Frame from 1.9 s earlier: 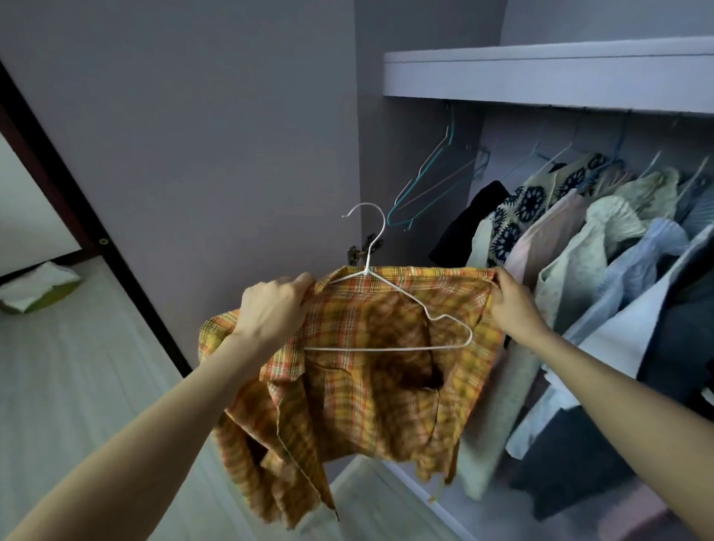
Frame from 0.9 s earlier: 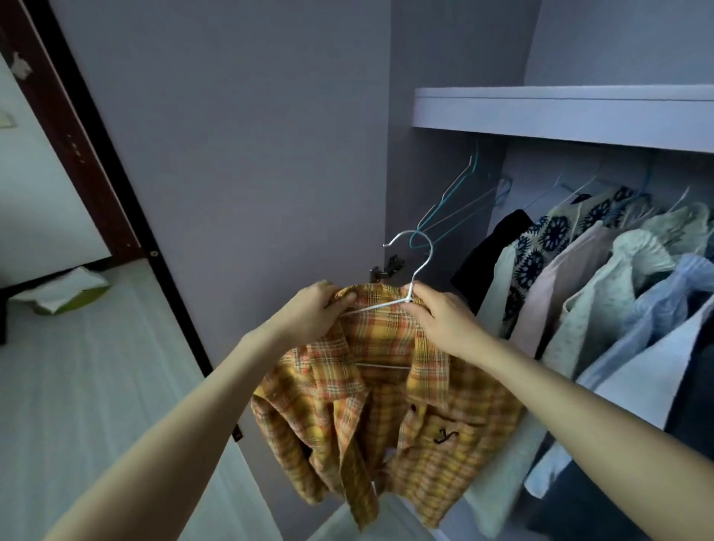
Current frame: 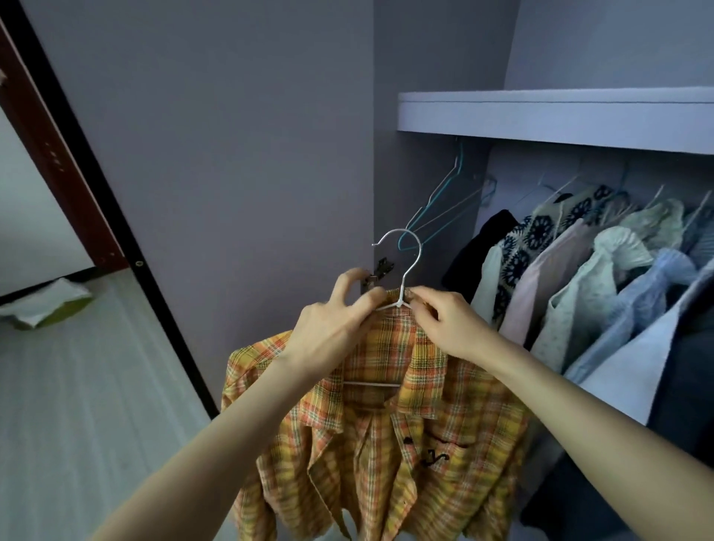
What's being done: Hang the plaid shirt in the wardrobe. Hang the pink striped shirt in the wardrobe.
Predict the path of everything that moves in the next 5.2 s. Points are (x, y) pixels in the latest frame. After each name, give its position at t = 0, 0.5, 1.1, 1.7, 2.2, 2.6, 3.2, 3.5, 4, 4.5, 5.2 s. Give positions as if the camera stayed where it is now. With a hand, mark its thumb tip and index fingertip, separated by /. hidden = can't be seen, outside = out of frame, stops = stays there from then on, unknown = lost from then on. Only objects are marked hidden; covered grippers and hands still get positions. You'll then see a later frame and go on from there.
orange plaid shirt: (377, 429) (381, 423) (385, 414) (448, 398) (435, 311) (466, 282) (455, 318) (391, 393) stops
white wire hanger: (396, 318) (379, 311) (387, 313) (432, 256) (484, 173) (502, 154) (500, 168) stops
left hand: (374, 312)/(377, 291) (352, 301)/(346, 300) (357, 293)/(364, 296) (384, 255)/(378, 235) (390, 198)/(393, 167) (443, 172)/(451, 120) (414, 209)/(424, 161) (354, 306)/(363, 275) outside unknown
right hand: (407, 299)/(393, 299) (419, 292)/(419, 304) (467, 362)/(496, 377) (453, 308)/(452, 317) (457, 207)/(454, 218) (471, 198)/(475, 205) (444, 240)/(453, 236) (398, 314)/(396, 306) outside outside unknown

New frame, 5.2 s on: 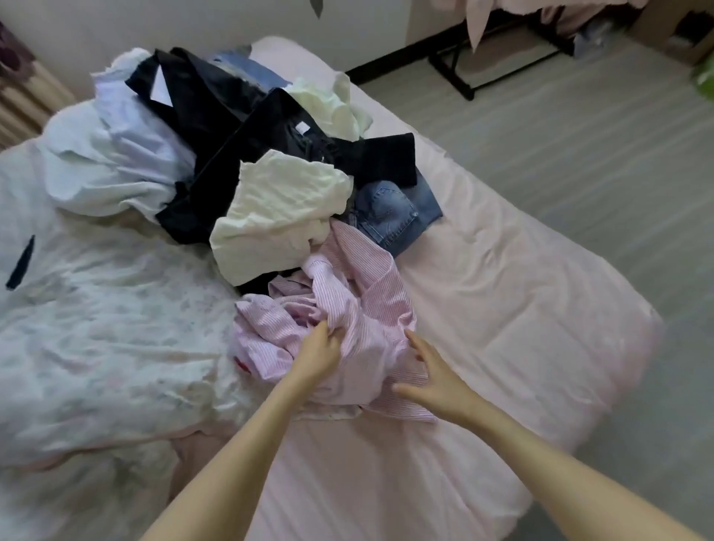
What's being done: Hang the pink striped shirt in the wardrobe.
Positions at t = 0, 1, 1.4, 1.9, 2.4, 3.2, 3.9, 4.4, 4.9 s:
pink striped shirt: (335, 323) outside hidden hidden hidden hidden hidden hidden hidden
left hand: (335, 327)/(334, 329) outside outside unknown
right hand: (391, 385)/(403, 329) outside outside unknown

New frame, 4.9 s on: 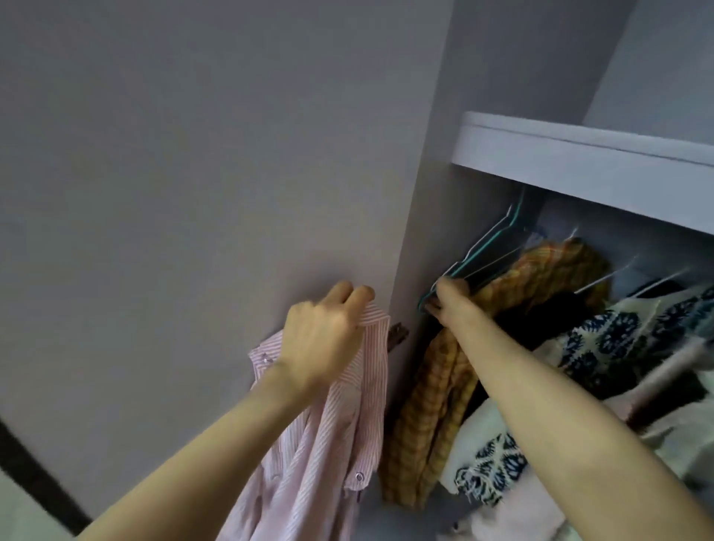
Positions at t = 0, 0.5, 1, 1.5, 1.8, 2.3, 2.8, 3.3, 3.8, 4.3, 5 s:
pink striped shirt: (318, 435) (340, 421) (308, 490) outside outside outside outside outside outside outside outside
teal plastic hanger: (482, 254) (484, 250) (625, 332) (538, 393) (607, 459) outside outside outside (449, 444) outside outside
left hand: (337, 327)/(359, 306) (346, 318)/(363, 299) (336, 355)/(356, 331) (342, 409)/(353, 382) (369, 445)/(368, 419) (363, 438)/(355, 459) (314, 427)/(337, 395) outside/(383, 484) (335, 425)/(330, 442) (333, 457)/(316, 477) (331, 512)/(321, 484)
right hand: (436, 287)/(429, 277) (459, 272)/(457, 267) (557, 385)/(540, 380) (541, 498)/(551, 534) outside outside outside (499, 514)/outside outside outside/(310, 508) (486, 531)/(479, 484)

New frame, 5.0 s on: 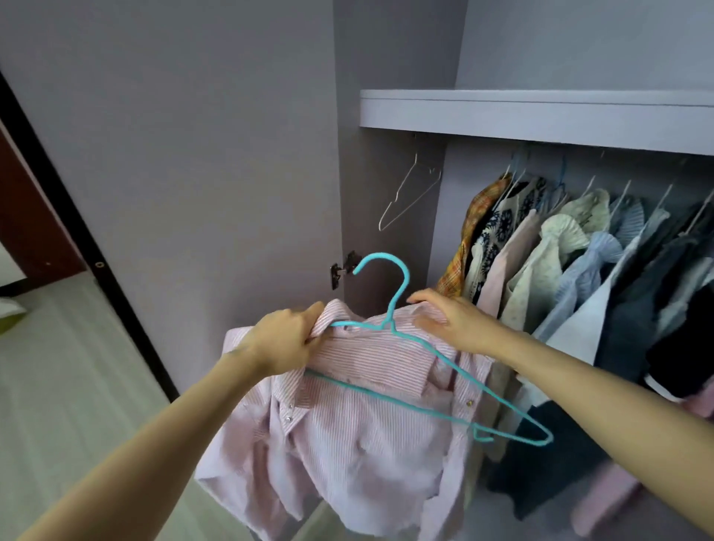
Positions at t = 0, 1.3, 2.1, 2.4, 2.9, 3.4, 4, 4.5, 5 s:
pink striped shirt: (357, 418) (376, 417) (356, 411) (343, 404) (362, 418) (360, 412) (379, 407) (450, 410) (467, 402)
teal plastic hanger: (402, 363) (384, 326) (377, 321) (372, 332) (363, 341) (376, 328) (382, 323) (420, 343) (451, 315)
left hand: (328, 326)/(319, 319) (299, 317)/(305, 305) (317, 323)/(315, 318) (319, 329)/(321, 311) (313, 305)/(319, 303) (359, 308)/(364, 298) (356, 298)/(364, 291) (357, 293)/(367, 286) (396, 321)/(383, 293)
right hand: (413, 320)/(408, 304) (489, 330)/(479, 312) (419, 408)/(422, 417) (435, 331)/(431, 312) (433, 336)/(433, 341) (441, 322)/(442, 323) (475, 351)/(489, 364) (520, 365)/(522, 365) (496, 362)/(510, 381)

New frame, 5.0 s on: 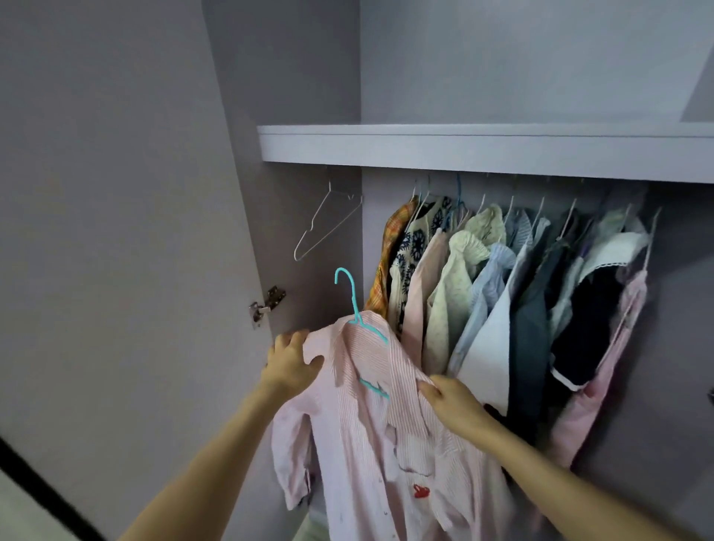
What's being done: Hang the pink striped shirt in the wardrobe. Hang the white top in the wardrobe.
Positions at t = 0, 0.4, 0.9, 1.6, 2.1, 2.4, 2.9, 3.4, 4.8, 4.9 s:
pink striped shirt: (385, 435) (319, 378) (292, 306) (334, 300) (288, 339) stops
teal plastic hanger: (366, 344) (331, 268) (357, 198) (374, 198) stops
left hand: (320, 355)/(305, 328) (271, 294)/(275, 282) (300, 200)/(302, 152) (321, 204)/(318, 149) (282, 304)/(285, 277) (207, 452)/(211, 428) outside unknown
right hand: (419, 381)/(432, 400) (349, 306)/(348, 316) (353, 237)/(351, 250) (358, 245)/(365, 252) (329, 325)/(327, 319) (269, 427)/(260, 428) outside unknown

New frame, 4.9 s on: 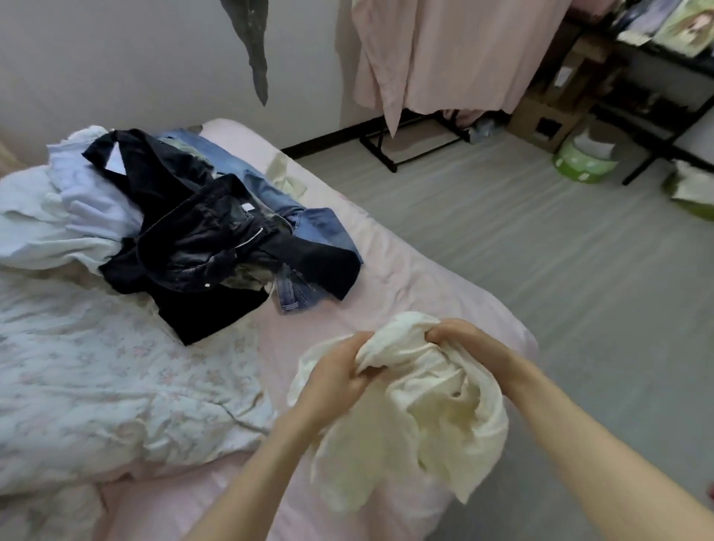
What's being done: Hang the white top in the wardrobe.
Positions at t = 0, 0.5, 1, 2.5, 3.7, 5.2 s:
cream white top: (402, 407) outside outside hidden hidden outside
left hand: (385, 367)/(389, 334) outside outside unknown
right hand: (419, 337)/(428, 344) outside outside unknown

